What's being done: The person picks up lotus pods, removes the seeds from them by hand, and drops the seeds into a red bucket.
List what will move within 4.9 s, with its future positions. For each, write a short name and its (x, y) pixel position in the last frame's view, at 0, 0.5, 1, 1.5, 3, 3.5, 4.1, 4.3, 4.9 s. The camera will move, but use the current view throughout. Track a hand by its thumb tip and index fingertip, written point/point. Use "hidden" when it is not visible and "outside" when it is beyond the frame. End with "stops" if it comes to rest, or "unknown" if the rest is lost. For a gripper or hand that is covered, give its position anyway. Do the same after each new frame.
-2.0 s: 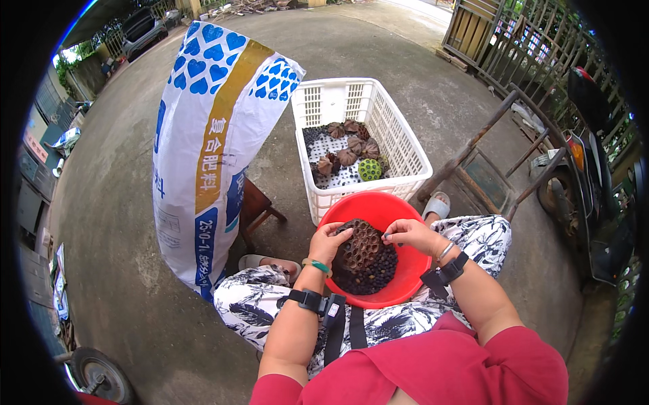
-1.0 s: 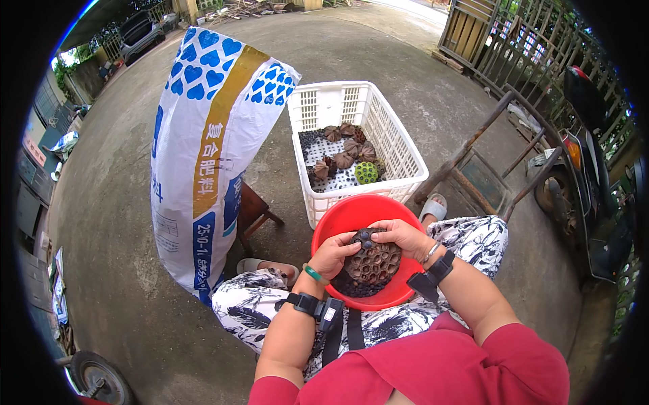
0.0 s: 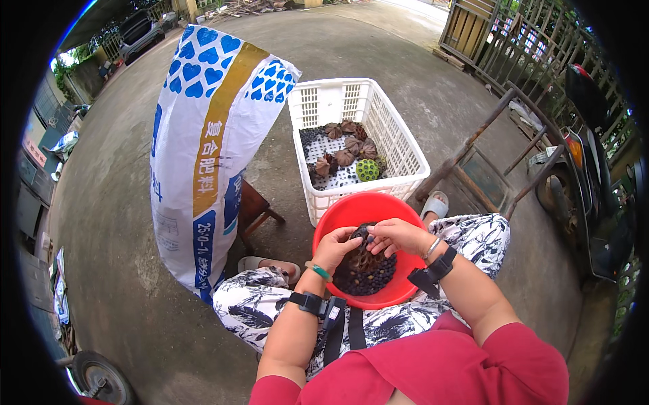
large flat brown lotus pod: (361, 248) (364, 240) (364, 242) (368, 246) (357, 219) (397, 52) hidden hidden hidden
left hand: (360, 238)/(361, 229) (357, 234)/(358, 226) (357, 240)/(356, 227) (360, 241)/(362, 236) (337, 220)/(339, 210) (330, 231)/(331, 227) (331, 184)/(332, 185) (332, 178)/(333, 179) (331, 168)/(331, 167)
right hand: (369, 227)/(372, 240) (381, 230)/(375, 227) (358, 239)/(373, 244) (366, 240)/(374, 251) (389, 237)/(384, 227) (421, 58)/(418, 56) (299, 12)/(300, 19) (330, 72)/(334, 76) (347, 135)/(345, 134)

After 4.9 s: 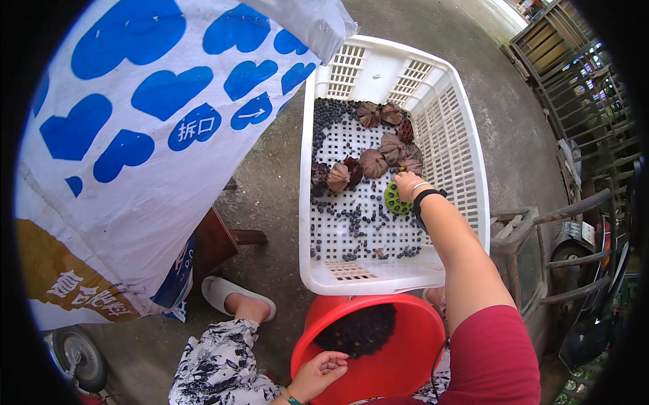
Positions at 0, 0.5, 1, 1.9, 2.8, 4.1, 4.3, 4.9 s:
green lotus pod: (398, 198) (394, 197) (427, 171) (353, 404) (344, 404) (337, 392) (332, 395) (338, 398)
left hand: (345, 369)/(346, 357) (403, 380)/(404, 366) outside unknown
right hand: (402, 191)/(396, 181) (427, 200)/(426, 196) (556, 282)/(556, 267) unknown

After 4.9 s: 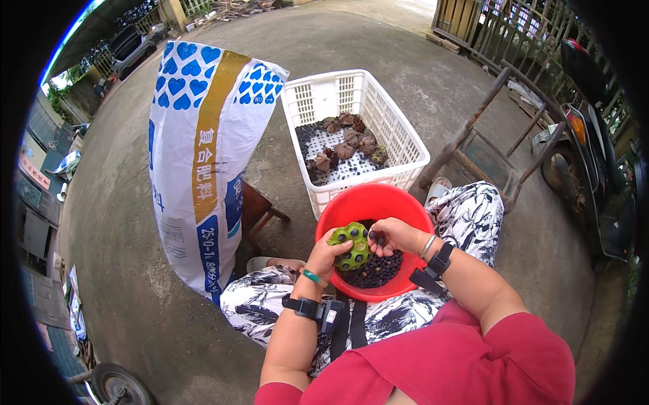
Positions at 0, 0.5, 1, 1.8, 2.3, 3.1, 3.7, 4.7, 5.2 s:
left hand: (351, 242)/(354, 230) (347, 240)/(351, 228) (348, 245)/(353, 235) (347, 247)/(343, 239) (344, 249)/(339, 242) (343, 243)/(344, 232) (341, 241)/(336, 231) (350, 248)/(347, 236) (347, 255)/(338, 245)
right hand: (375, 224)/(375, 240) (372, 219)/(372, 237) (359, 231)/(362, 244) (353, 243)/(358, 256) (350, 247)/(353, 258) (356, 232)/(352, 234) (360, 221)/(363, 218) (356, 233)/(355, 247) (341, 242)/(349, 256)

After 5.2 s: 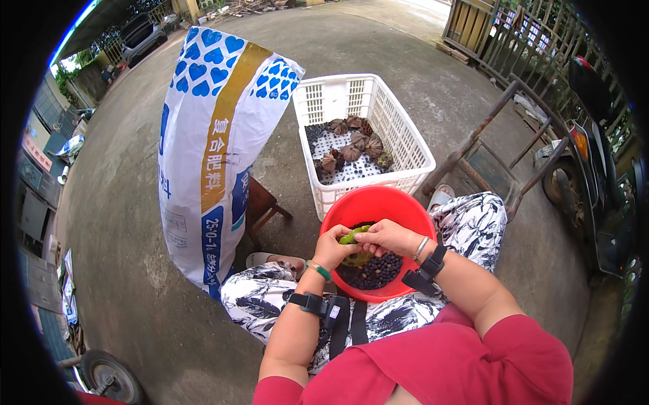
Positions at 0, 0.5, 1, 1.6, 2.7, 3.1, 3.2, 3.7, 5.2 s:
green lotus pod: (356, 245) (358, 241) (351, 233) (351, 236) stops
left hand: (361, 248)/(353, 237) (357, 234)/(344, 225) (351, 231)/(350, 222) (348, 232)/(351, 223) (352, 235)/(347, 224) (355, 237)/(349, 227) (352, 234)/(344, 224) (351, 231)/(346, 224) (354, 236)/(352, 227)
right hand: (359, 233)/(364, 248) (374, 228)/(372, 221) (373, 214)/(375, 217) (368, 228)/(367, 239) (366, 222)/(364, 239) (359, 229)/(362, 243) (363, 228)/(364, 241) (365, 232)/(361, 226) (364, 222)/(362, 238)

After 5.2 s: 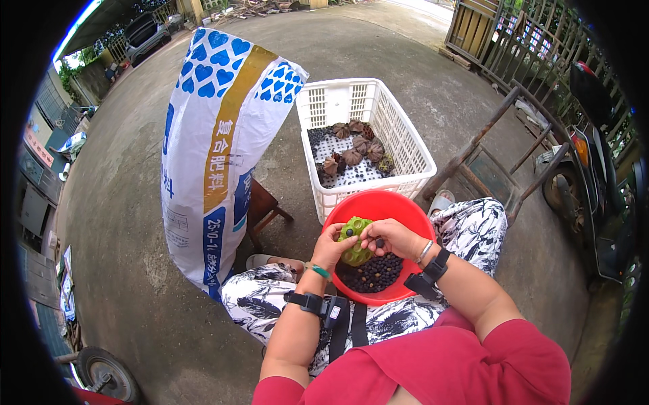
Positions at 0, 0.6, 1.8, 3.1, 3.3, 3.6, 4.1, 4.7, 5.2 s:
small ribbed brown lotus pod: (331, 167) (331, 167) hidden (319, 137) (313, 124) (327, 136) (354, 196) (334, 72) hidden
left hand: (357, 238)/(355, 229) (345, 231)/(340, 226) (338, 210)/(338, 211) (331, 161)/(332, 163) (332, 163)/(333, 165) (319, 153)/(327, 155) (337, 188)/(349, 188) (303, 191)/(310, 193) (310, 160)/(314, 164)
right hand: (368, 224)/(365, 239) (363, 244)/(365, 250) outside (321, 133)/(324, 133) (318, 117)/(318, 118) (328, 126)/(320, 129) (360, 188)/(351, 190) (339, 72)/(337, 74) (260, 30)/(258, 34)

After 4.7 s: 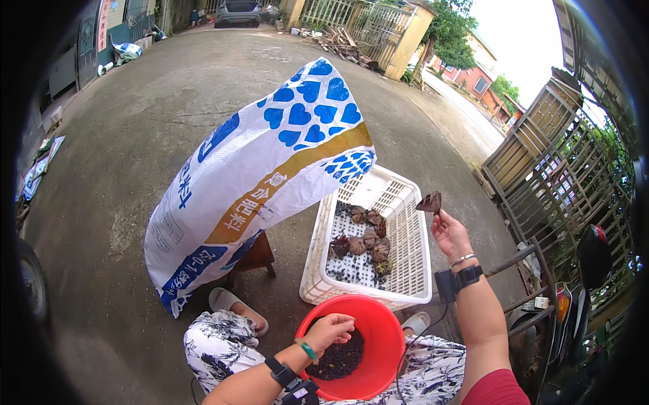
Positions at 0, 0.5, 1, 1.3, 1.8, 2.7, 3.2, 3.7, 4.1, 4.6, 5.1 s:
dark crumpled lotus pod: (333, 249) (333, 249) (333, 249) (330, 243) (344, 233) (350, 320) (336, 334) (335, 327) stops
left hand: (352, 321)/(355, 321) (366, 284)/(364, 285) (363, 260)/(363, 262) (365, 256)/(364, 255) (368, 265)/(367, 265) (407, 366)/(403, 344) (384, 386)/(387, 369) (384, 377)/(383, 358) (388, 379)/(391, 366) (381, 370)/(381, 354) (384, 371)/(385, 361)
right hand: (441, 214)/(438, 215) (392, 108)/(387, 110) (358, 209)/(358, 212) (346, 224)/(346, 227) (366, 214)/(368, 211) (418, 363)/(411, 354) (399, 384)/(393, 380) (404, 375)/(395, 377) (405, 379)/(397, 379) (397, 377)/(394, 372) (395, 381)/(390, 380)

